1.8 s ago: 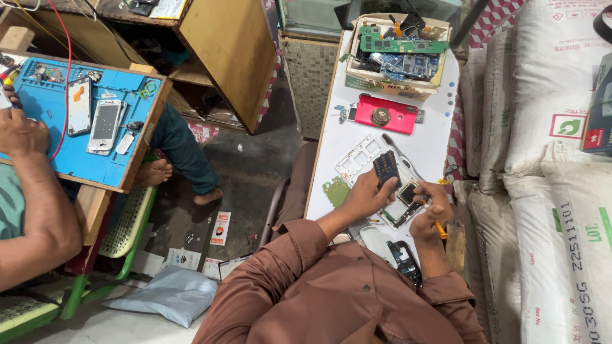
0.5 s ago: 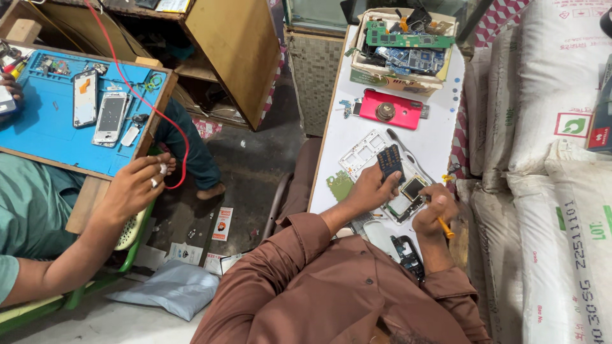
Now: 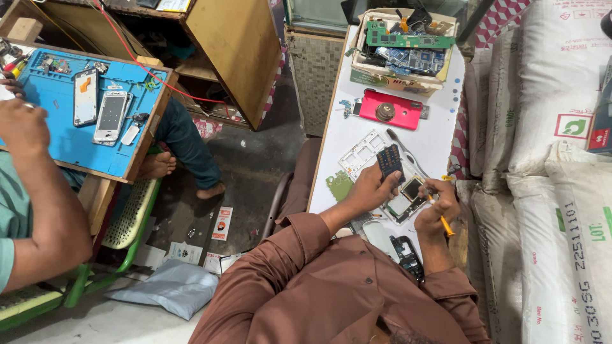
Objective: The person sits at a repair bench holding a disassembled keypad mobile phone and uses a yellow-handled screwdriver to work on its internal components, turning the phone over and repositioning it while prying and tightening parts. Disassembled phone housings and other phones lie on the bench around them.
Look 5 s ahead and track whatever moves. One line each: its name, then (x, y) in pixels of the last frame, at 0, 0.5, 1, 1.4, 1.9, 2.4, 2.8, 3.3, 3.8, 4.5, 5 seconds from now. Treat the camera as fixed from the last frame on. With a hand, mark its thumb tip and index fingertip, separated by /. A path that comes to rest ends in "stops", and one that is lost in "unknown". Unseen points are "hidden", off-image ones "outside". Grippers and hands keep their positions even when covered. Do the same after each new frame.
yellow-handled screwdriver: (443, 220) (436, 208) (445, 212) (440, 212) (445, 203) (443, 203) (442, 205) (439, 206) (444, 206) (423, 215) (423, 213)
right hand: (444, 200)/(426, 181) (426, 182)/(437, 179) (455, 199)/(433, 174) (442, 188)/(432, 179) (430, 187)/(429, 175) (454, 201)/(429, 171) (466, 201)/(429, 176) (443, 191)/(431, 177) (444, 190)/(430, 171) (418, 197)/(408, 183) (419, 194)/(411, 181)

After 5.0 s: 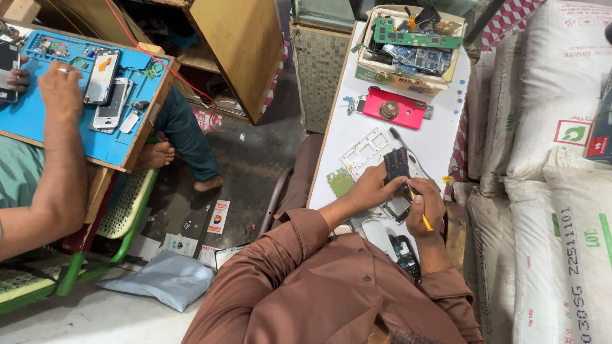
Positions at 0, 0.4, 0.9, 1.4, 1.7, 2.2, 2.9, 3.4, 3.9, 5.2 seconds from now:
left hand: (404, 179)/(401, 179) (405, 180)/(398, 175) (404, 179)/(398, 177) (403, 179)/(397, 169) stops

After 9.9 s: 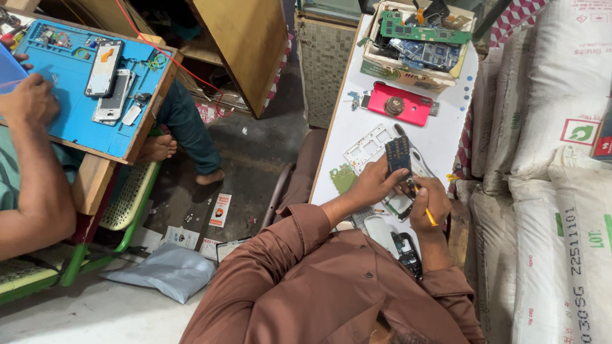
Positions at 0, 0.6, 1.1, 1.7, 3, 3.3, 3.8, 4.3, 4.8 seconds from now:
left hand: (405, 172)/(402, 164) (405, 172)/(403, 165) (403, 172)/(406, 164) (405, 170)/(412, 166) (406, 171)/(413, 167) (406, 171)/(414, 167) (406, 170)/(413, 167) stops

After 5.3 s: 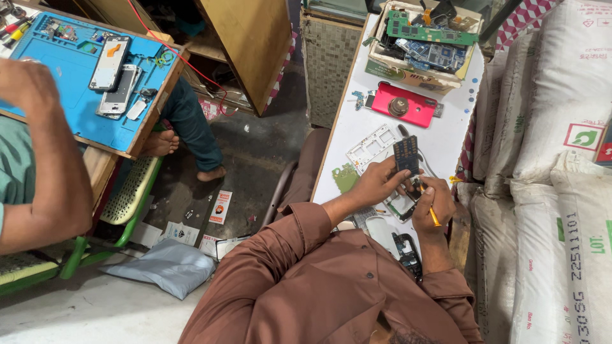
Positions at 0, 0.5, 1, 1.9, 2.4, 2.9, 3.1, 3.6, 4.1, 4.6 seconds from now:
dark blue keypad phone circuit board: (407, 157) (407, 160) (403, 158) (404, 158) (404, 157) (404, 158) (405, 157) (403, 158) (404, 157) (388, 153)
left hand: (409, 173)/(410, 170) (410, 176)/(408, 169) (409, 175)/(408, 168) (409, 175)/(406, 167) (408, 175)/(407, 167) (409, 174)/(406, 167) (408, 175)/(407, 167) (408, 175)/(407, 169) (407, 175)/(408, 168) (395, 172)/(397, 170)
right hand: (431, 186)/(424, 176) (432, 185)/(424, 176) (430, 188)/(423, 179) (430, 187)/(423, 178) (427, 188)/(421, 179) (426, 188)/(420, 179) (427, 187)/(422, 179) (430, 188)/(422, 178) (433, 187)/(426, 178) (412, 195)/(420, 187)

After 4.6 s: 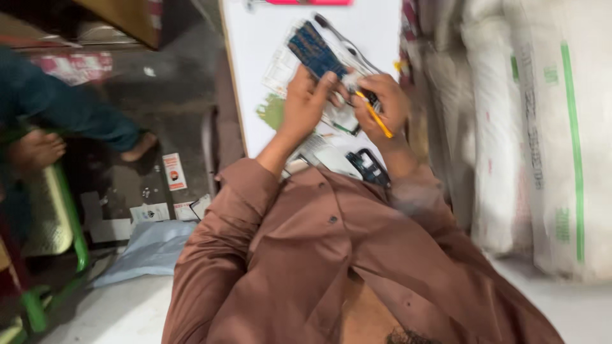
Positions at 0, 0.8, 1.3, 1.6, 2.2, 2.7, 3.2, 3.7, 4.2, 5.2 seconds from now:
dark blue keypad phone circuit board: (317, 54) (319, 56) (337, 50) (338, 47) (344, 37) (348, 33) (348, 32) (347, 32) (352, 29) (353, 30)
yellow-handled screwdriver: (374, 115) (367, 116) (378, 104) (378, 99) (381, 92) (384, 90) (381, 89) stops
left hand: (332, 76)/(333, 71) (339, 83)/(333, 73) (351, 71)/(345, 50) (353, 67)/(347, 51) (356, 58)/(348, 33) (361, 54)/(353, 36) (359, 54)/(350, 31) (360, 53)/(351, 29) (363, 54)/(352, 34) (362, 55)/(347, 48)
right hand: (358, 97)/(365, 85) (346, 95)/(355, 90) (358, 83)/(365, 84) (359, 81)/(367, 81) (363, 71)/(370, 74) (367, 69)/(373, 69) (363, 67)/(370, 71) (364, 68)/(371, 71) (366, 74)/(373, 74) (361, 72)/(368, 70)

